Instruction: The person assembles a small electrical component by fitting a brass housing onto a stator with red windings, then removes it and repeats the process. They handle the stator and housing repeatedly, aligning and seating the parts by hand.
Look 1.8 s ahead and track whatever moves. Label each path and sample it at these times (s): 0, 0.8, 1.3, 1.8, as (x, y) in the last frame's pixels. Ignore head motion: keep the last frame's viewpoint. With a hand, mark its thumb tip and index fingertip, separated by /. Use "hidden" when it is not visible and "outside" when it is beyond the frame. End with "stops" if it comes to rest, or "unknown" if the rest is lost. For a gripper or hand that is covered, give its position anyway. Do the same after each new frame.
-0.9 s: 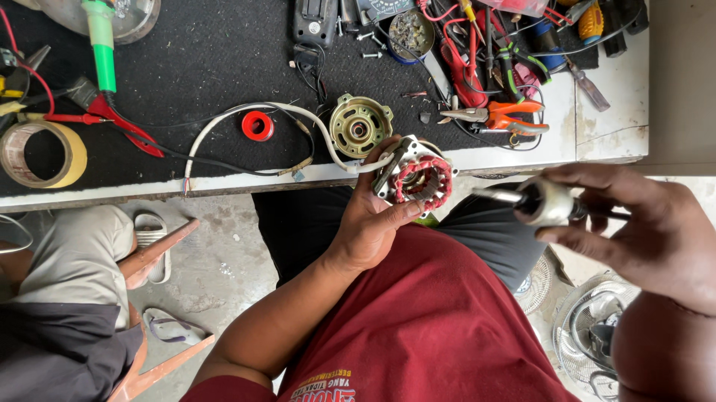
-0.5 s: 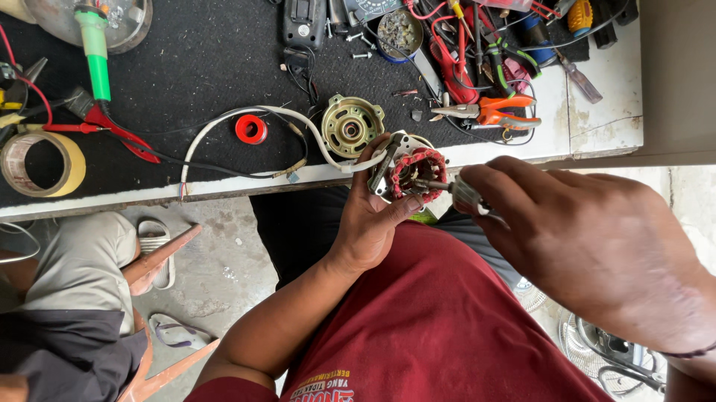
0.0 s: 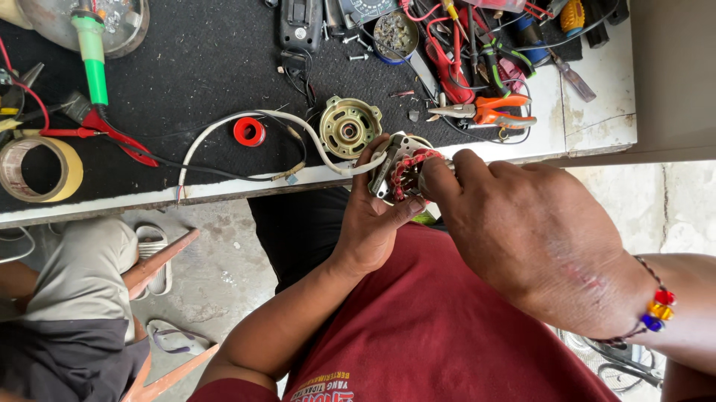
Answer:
cylindrical metal rotor with shaft: (425, 182) (410, 182) (412, 179) (417, 178)
right hand: (466, 190)/(447, 180) (441, 186)/(438, 192) (444, 202)/(437, 199) (449, 211)/(472, 202)

